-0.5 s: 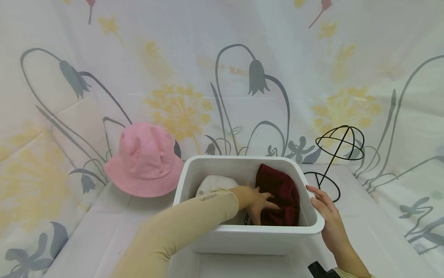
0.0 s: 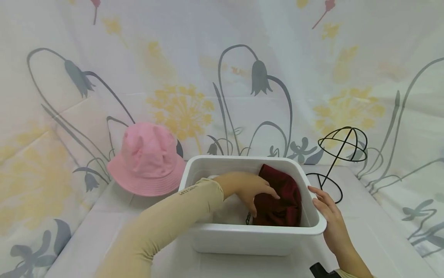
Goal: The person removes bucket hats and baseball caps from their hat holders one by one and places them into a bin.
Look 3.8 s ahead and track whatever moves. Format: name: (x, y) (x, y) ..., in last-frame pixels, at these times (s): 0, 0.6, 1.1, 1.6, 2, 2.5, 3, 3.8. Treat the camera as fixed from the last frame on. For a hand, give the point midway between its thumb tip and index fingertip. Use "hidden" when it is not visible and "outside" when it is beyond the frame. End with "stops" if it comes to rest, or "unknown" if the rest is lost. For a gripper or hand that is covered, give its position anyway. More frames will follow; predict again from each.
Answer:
left hand: (269, 206) (268, 196) (247, 179) (215, 163) (195, 161) (164, 160) (145, 157) (132, 150)

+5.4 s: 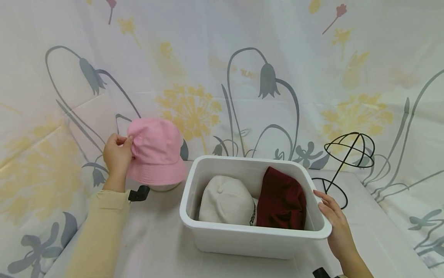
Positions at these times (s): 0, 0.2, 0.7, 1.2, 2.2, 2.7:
pink bucket hat: (156, 152) (157, 149) (161, 141) (164, 130) (185, 117) (190, 120)
left hand: (132, 139) (132, 135) (136, 122) (138, 111) (161, 99) (163, 97)

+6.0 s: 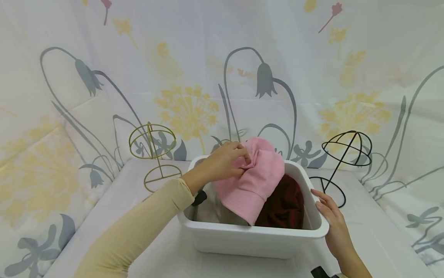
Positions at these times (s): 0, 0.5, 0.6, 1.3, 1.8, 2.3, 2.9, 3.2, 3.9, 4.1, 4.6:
pink bucket hat: (253, 178) (258, 180) (258, 181) (262, 184) (260, 194) (262, 195) (257, 196) stops
left hand: (247, 168) (254, 184) (255, 187) (263, 208) (259, 215) (258, 212) (247, 182) (238, 177) (211, 165) (201, 165) (178, 173)

